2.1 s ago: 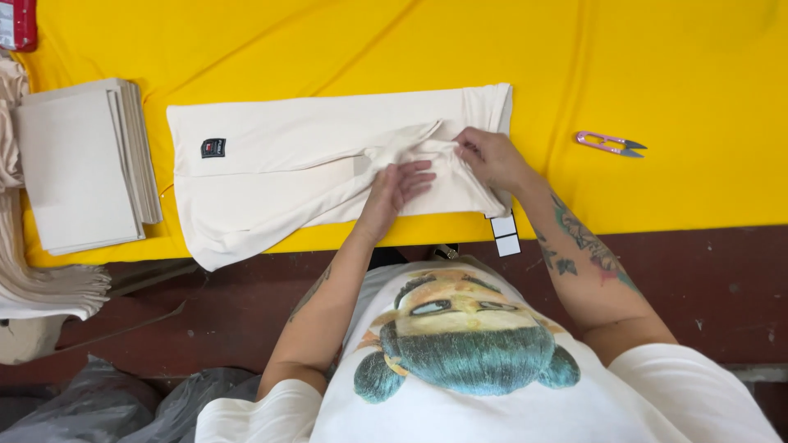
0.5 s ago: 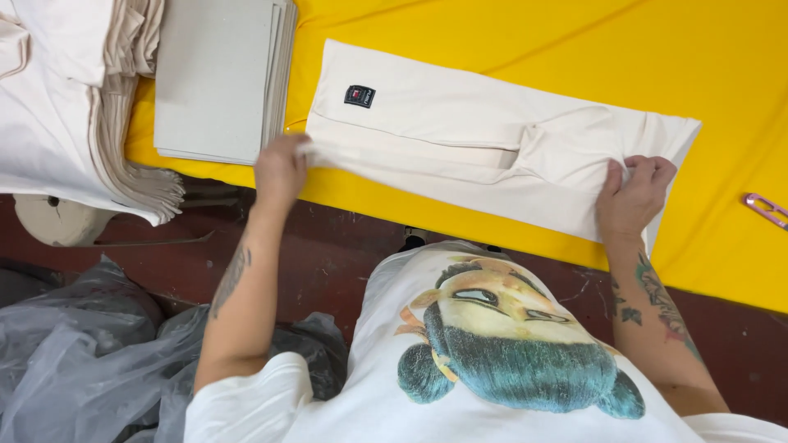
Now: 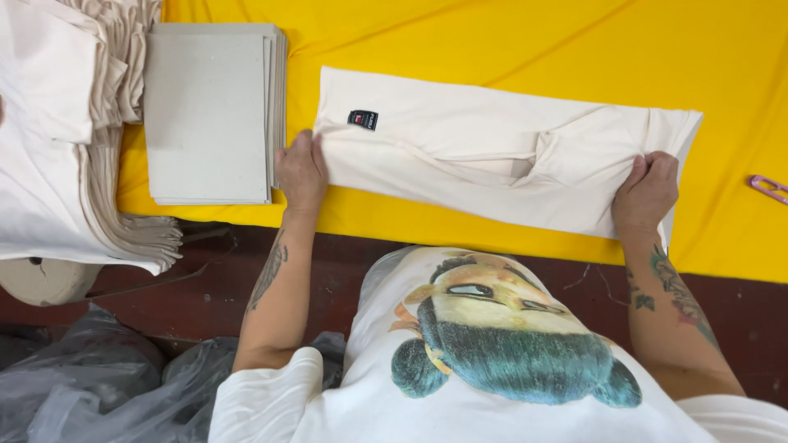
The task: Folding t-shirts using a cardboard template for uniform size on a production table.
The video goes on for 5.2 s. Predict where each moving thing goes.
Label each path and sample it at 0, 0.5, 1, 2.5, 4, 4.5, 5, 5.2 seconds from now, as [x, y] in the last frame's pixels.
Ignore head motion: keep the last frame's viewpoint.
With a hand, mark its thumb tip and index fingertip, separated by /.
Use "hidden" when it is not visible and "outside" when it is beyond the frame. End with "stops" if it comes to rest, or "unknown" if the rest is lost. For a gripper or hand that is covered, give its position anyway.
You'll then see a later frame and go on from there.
left hand: [317, 135]/[314, 139] [391, 150]/[399, 129] [448, 150]/[458, 140] [628, 128]/[627, 129] [643, 153]/[641, 146] [644, 155]/[645, 140] [470, 176]/[489, 147] [486, 172]/[494, 159]
right hand: [646, 153]/[647, 161] [636, 155]/[645, 151] [638, 151]/[641, 156] [626, 156]/[627, 154] [680, 118]/[689, 112] [614, 180]/[632, 170] [579, 176]/[607, 160] [529, 194]/[561, 159]

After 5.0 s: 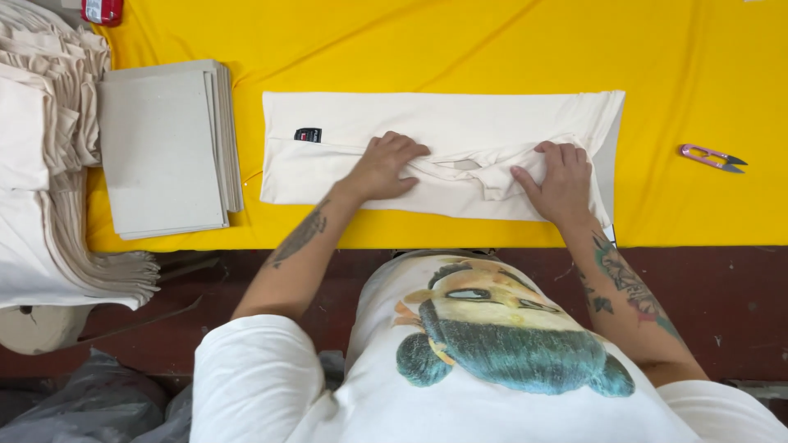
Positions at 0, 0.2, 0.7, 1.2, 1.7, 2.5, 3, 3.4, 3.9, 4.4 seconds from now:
cream t-shirt with black label: [443, 155] [438, 157] [436, 161] [434, 158] [467, 150] [589, 151] [566, 160] [565, 160] [562, 158] [555, 165]
left hand: [417, 180]/[430, 152] [432, 175]/[438, 162] [382, 156]/[375, 140] [286, 142]/[256, 126] [364, 144]/[368, 115] [601, 176]/[612, 145] [526, 207]/[543, 175] [498, 221]/[503, 214] [511, 207]/[513, 194] [518, 202]/[528, 170]
right hand: [517, 168]/[541, 150] [470, 190]/[493, 154] [468, 160]/[476, 157] [458, 163]/[476, 147] [454, 231]/[466, 189] [535, 237]/[543, 218] [643, 205]/[659, 207] [584, 175]/[609, 155] [603, 149]/[624, 128] [574, 158]/[608, 127]

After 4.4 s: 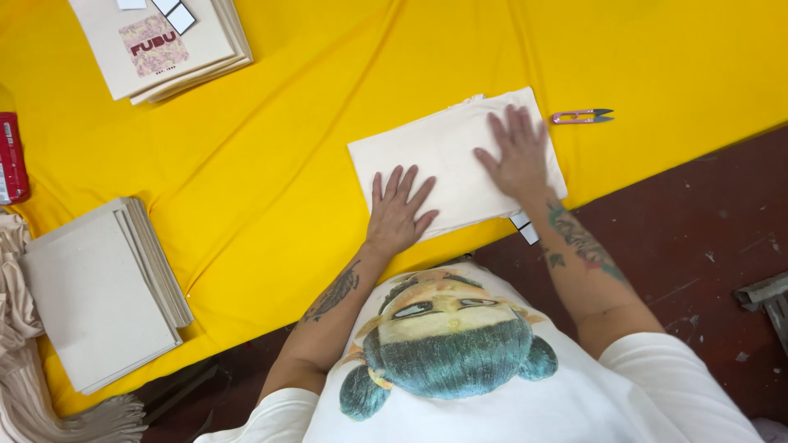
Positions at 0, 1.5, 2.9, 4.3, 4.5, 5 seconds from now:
left hand: [437, 210]/[433, 179] [459, 242]/[476, 217] stops
right hand: [471, 153]/[485, 116] [532, 124]/[542, 120] [539, 118]/[547, 120] stops

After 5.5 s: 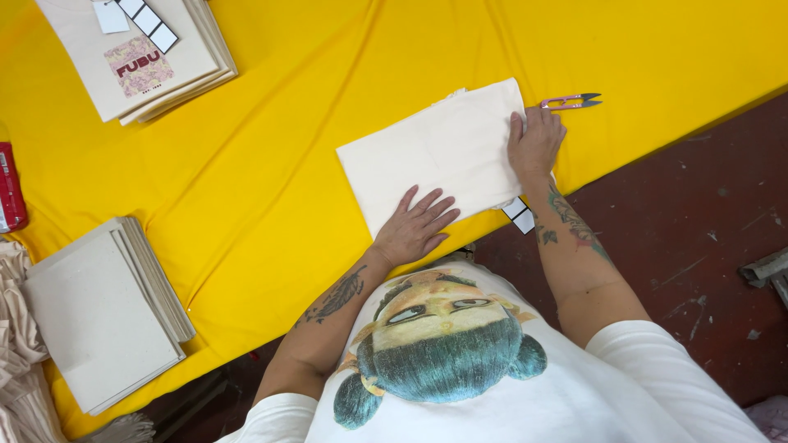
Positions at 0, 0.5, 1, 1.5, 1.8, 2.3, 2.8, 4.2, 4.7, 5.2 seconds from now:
cream t-shirt with black label: [437, 155] [437, 156] [436, 156] [439, 160] [445, 164] [451, 168] [440, 158] [432, 159] stops
left hand: [448, 236]/[460, 212] [446, 236]/[459, 211] [447, 235]/[459, 209] [447, 236]/[459, 211] [448, 238]/[458, 213] [450, 238]/[460, 214] [453, 236]/[462, 210] [448, 227]/[458, 202] [449, 227]/[458, 200] [429, 213]/[427, 206]
right hand: [515, 114]/[524, 116] [516, 113]/[523, 116] [517, 112]/[524, 115] [526, 108]/[531, 115] [531, 99]/[535, 105] [502, 132]/[514, 148] [480, 121]/[485, 125] [502, 99]/[494, 115] [534, 88]/[496, 95] [427, 210]/[421, 209]

